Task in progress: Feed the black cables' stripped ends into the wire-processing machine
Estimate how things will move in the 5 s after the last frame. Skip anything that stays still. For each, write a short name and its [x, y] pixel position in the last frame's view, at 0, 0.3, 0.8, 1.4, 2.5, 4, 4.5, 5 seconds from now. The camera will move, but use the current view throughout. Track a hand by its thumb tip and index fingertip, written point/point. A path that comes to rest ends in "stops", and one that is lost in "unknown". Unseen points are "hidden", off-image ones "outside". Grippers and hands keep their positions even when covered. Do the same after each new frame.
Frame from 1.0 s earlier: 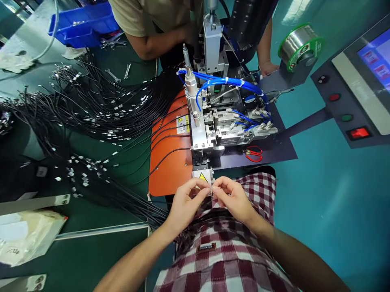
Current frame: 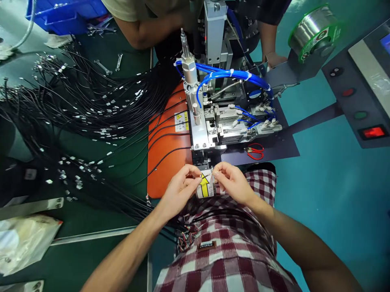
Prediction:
black cable with stripped end: [149, 203] [152, 187] [154, 181] stops
left hand: [202, 177]/[202, 178] [196, 167]/[205, 163] stops
right hand: [211, 172]/[214, 177] [210, 159]/[213, 164] [211, 157]/[213, 162] [211, 158]/[213, 162] [212, 158]/[213, 163] stops

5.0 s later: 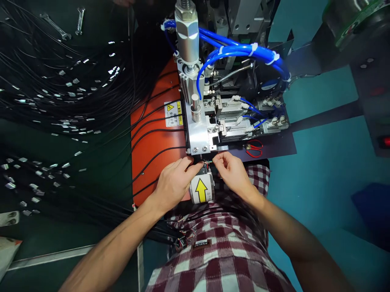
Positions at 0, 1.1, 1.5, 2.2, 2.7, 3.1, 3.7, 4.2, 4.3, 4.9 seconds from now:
black cable with stripped end: [141, 190] [141, 190] [141, 190] [141, 190] [142, 191] [141, 191] [139, 193] [131, 185] [133, 182] [138, 164]
left hand: [195, 170]/[201, 164] [192, 175]/[201, 164] [192, 175]/[201, 164] [194, 172]/[203, 163] [198, 172]/[203, 164] [196, 172]/[204, 163] [177, 181]/[186, 166] [174, 186]/[175, 166] [173, 182]/[174, 162] [144, 219]/[151, 218]
right hand: [214, 160]/[214, 164] [209, 167]/[210, 170] [212, 165]/[212, 169] [213, 158]/[214, 165] [209, 157]/[211, 164] [210, 158]/[212, 164] [211, 158]/[212, 164] [220, 156]/[215, 161] [232, 158]/[223, 161] [245, 174]/[240, 176]

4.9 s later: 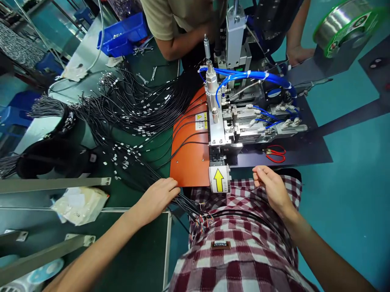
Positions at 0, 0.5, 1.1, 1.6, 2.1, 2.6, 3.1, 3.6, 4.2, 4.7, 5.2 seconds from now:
black cable with stripped end: [166, 193] [162, 183] [177, 179] stops
left hand: [175, 194]/[179, 197] [169, 186]/[171, 183] [221, 179]/[226, 172] [224, 171]/[230, 162] [220, 165]/[218, 168] [217, 163]/[221, 164] [222, 169]/[223, 171] [223, 168]/[221, 171] [223, 168]/[222, 170] [224, 173]/[225, 173] [222, 170]/[220, 171]
right hand: [257, 168]/[254, 172] [224, 188]/[222, 174] [233, 175]/[233, 176] [233, 169]/[233, 173] [221, 171]/[224, 175] [222, 170]/[225, 175] [221, 172]/[223, 177] [230, 171]/[227, 169] [228, 176]/[225, 173] [229, 170]/[229, 173] [226, 170]/[226, 171]

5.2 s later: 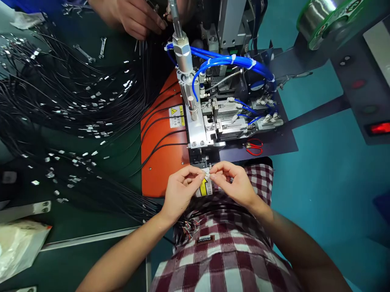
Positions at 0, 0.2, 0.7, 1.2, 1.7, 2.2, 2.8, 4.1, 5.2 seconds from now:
black cable with stripped end: [150, 197] [149, 197] [149, 197] [148, 197] [148, 197] [148, 198] [148, 198] [151, 189] [150, 177]
left hand: [205, 175]/[204, 176] [206, 175]/[204, 176] [205, 174]/[202, 176] [202, 173]/[201, 176] [202, 173]/[201, 177] [203, 174]/[201, 178] [206, 176]/[204, 179] [202, 170]/[204, 167] [194, 164]/[203, 159]
right hand: [210, 174]/[210, 175] [206, 175]/[208, 177] [205, 173]/[208, 176] [204, 174]/[207, 177] [206, 176]/[206, 179] [206, 175]/[207, 179] [207, 175]/[209, 180] [212, 164]/[216, 168] [209, 154]/[211, 159]

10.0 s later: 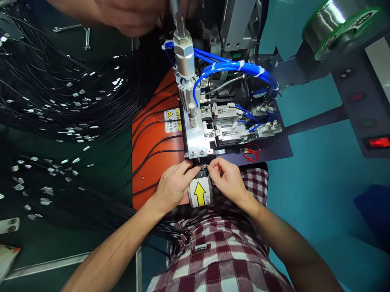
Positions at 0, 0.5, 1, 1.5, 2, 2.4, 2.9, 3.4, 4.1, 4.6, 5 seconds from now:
black cable with stripped end: [140, 191] [140, 192] [141, 191] [141, 191] [142, 191] [140, 192] [135, 177] [136, 172] [133, 165] stops
left hand: [192, 174]/[199, 168] [194, 178]/[200, 168] [194, 176]/[203, 166] [192, 174]/[202, 168] [192, 175]/[203, 168] [187, 180]/[194, 166] [172, 186]/[174, 167] [171, 181]/[174, 163] [149, 228]/[155, 228] [128, 223]/[139, 220] [138, 232]/[149, 225]
right hand: [210, 167]/[210, 171] [210, 163]/[209, 166] [207, 164]/[213, 169] [207, 163]/[210, 169] [207, 163]/[209, 169] [206, 163]/[209, 169] [206, 163]/[209, 168] [237, 172]/[232, 174] [237, 180]/[233, 181] [238, 181]/[235, 181] [237, 182]/[233, 183]

